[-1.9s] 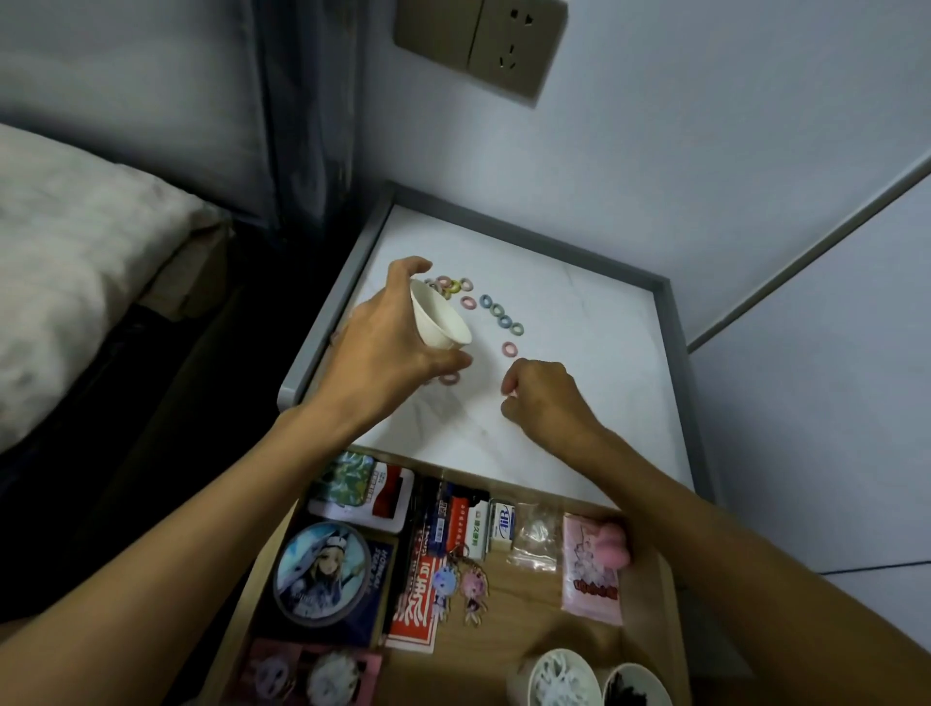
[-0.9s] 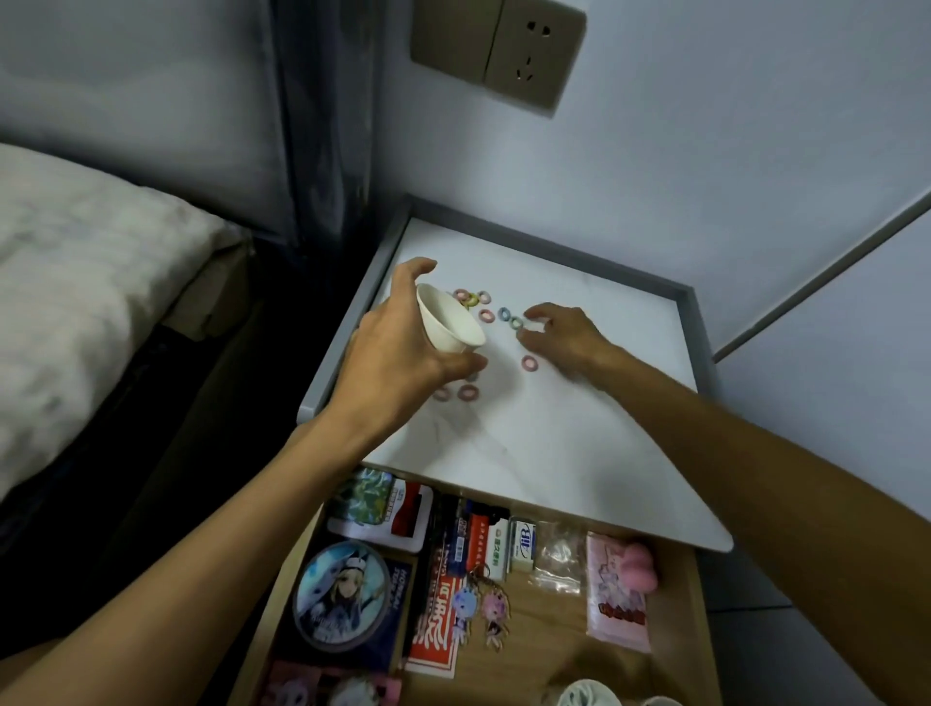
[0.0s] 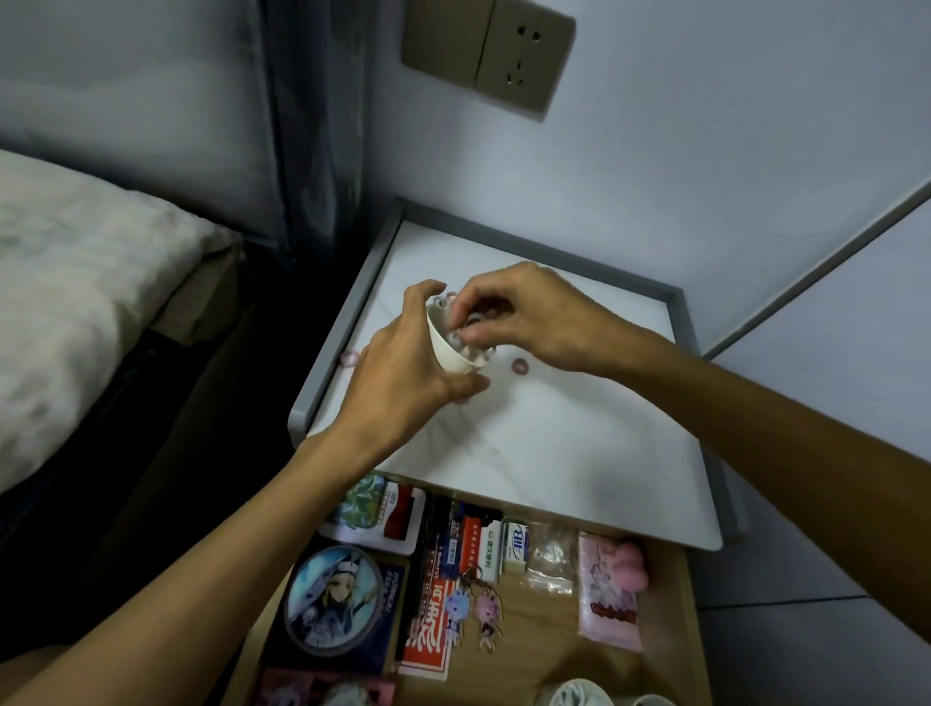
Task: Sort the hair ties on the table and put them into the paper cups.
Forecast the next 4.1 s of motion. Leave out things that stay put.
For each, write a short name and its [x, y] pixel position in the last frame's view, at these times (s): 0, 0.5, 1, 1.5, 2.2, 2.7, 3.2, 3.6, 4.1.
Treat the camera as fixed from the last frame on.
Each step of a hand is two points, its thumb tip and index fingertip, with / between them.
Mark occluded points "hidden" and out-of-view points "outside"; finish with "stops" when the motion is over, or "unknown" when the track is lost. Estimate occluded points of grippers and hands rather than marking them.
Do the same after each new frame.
white paper cup: [455, 339] [410, 311] [390, 295] [432, 324] [369, 277] [368, 287] [424, 317] [395, 297] [367, 292]
bunch of pink and yellow hair ties: [463, 303] [463, 303] [445, 310] [455, 279] hidden hidden hidden hidden hidden
pink hair tie: [519, 367] [519, 367] [519, 367] [519, 367] [519, 367] [519, 367] [519, 367] [519, 367] [466, 383]
left hand: [492, 385]/[445, 281] [453, 348]/[398, 247] [436, 331]/[375, 236] [473, 363]/[424, 263] [416, 315]/[353, 217] [416, 327]/[352, 227] [466, 357]/[421, 263] [443, 336]/[382, 239] [420, 330]/[357, 233]
right hand: [467, 336]/[453, 328] [490, 302]/[493, 294] [446, 320]/[444, 321] [440, 297]/[440, 295] [436, 337]/[447, 320] [457, 340]/[453, 346] [424, 320]/[396, 302] [513, 356]/[522, 344] [459, 393]/[456, 385]

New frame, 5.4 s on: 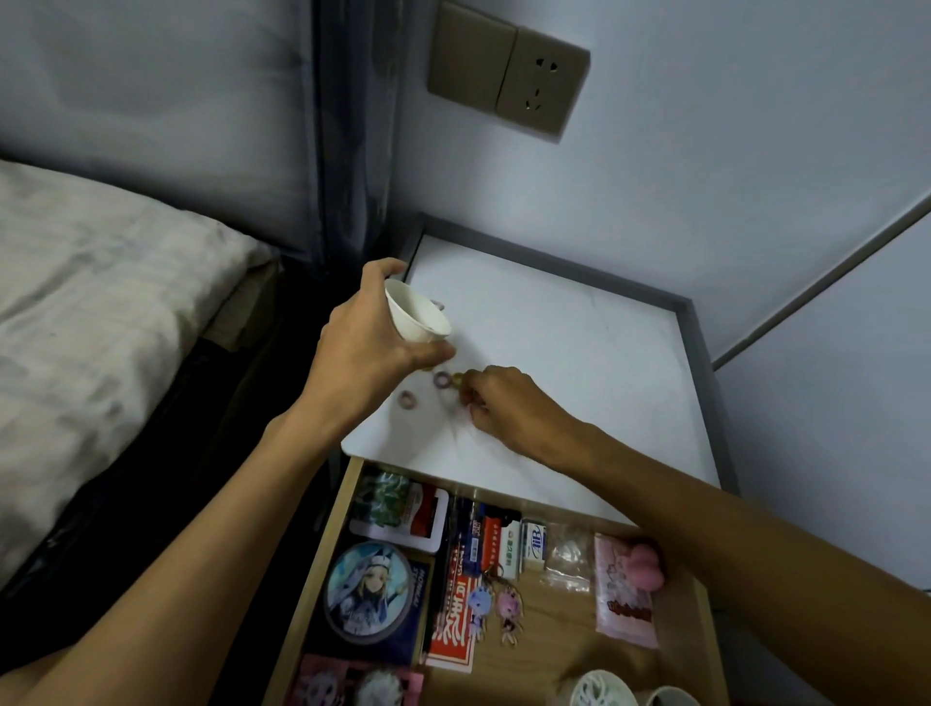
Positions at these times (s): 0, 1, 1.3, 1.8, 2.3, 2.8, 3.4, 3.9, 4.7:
white paper cup: [416, 314] [362, 283] [328, 264] [348, 280] [387, 302] [379, 291] [365, 290] [395, 305] [318, 263]
bunch of yellow and pastel hair ties: hidden [432, 340] [432, 340] [422, 361] [441, 275] hidden hidden hidden hidden
bunch of purple and yellow hair ties: [449, 380] [449, 380] [449, 380] [449, 380] [449, 380] [449, 380] [462, 392] [393, 295] hidden
left hand: [457, 347]/[405, 260] [415, 321]/[362, 242] [388, 300]/[326, 226] [401, 313]/[346, 238] [432, 344]/[386, 264] [428, 331]/[378, 253] [413, 327]/[361, 251] [438, 346]/[395, 262] [385, 296]/[313, 219]
right hand: [475, 404]/[467, 402] [452, 278]/[438, 270] [417, 322]/[431, 313] [434, 350]/[421, 358] [438, 265]/[436, 262] [446, 277]/[430, 274] [459, 384]/[451, 384] [398, 301]/[380, 288] [373, 392]/[373, 367]

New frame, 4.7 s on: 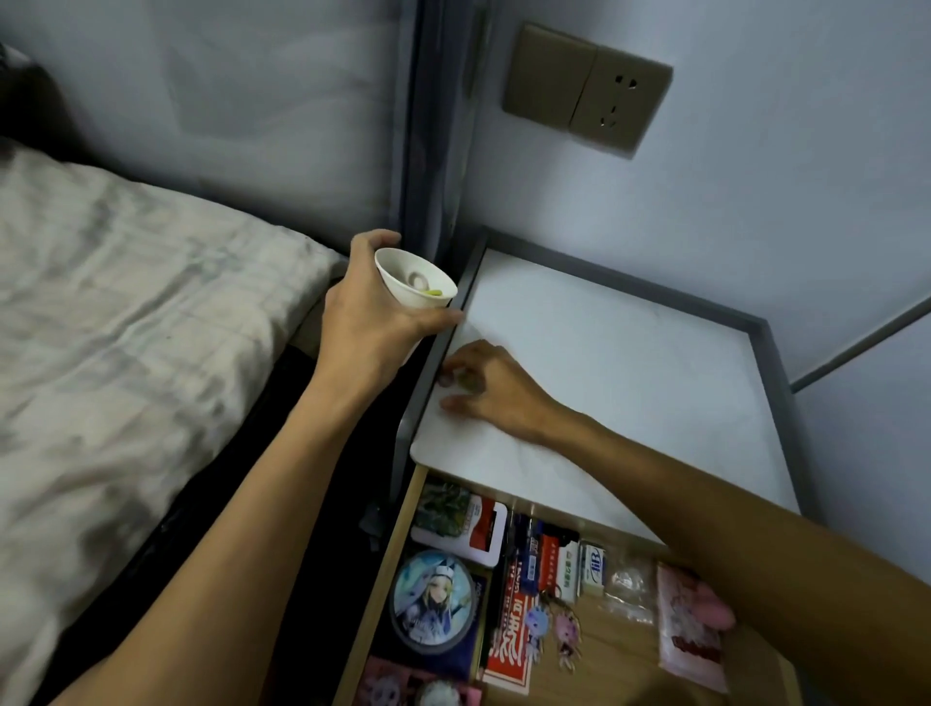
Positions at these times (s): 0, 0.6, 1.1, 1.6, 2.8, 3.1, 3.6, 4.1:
white paper cup: [415, 282] [470, 324] [528, 367] [571, 376] outside outside stops
wooden nightstand drawer: [561, 614] [561, 614] [561, 614] [561, 614] [561, 614] [561, 614] [562, 640] [574, 582]
bunch of beige, yellow and purple hair ties: [461, 381] [522, 419] [598, 396] [565, 369] hidden hidden hidden hidden
left hand: [465, 313]/[400, 238] [506, 363]/[459, 276] [555, 408]/[517, 310] [596, 416]/[556, 326] [600, 638]/[582, 666] [586, 680]/[580, 686] [579, 637]/[572, 608] [570, 575]/[559, 575]
right hand: [440, 404]/[440, 379] [510, 431]/[504, 425] [588, 415]/[581, 411] [570, 346]/[556, 336] [637, 667]/[625, 656] [675, 653]/[668, 654] outside outside

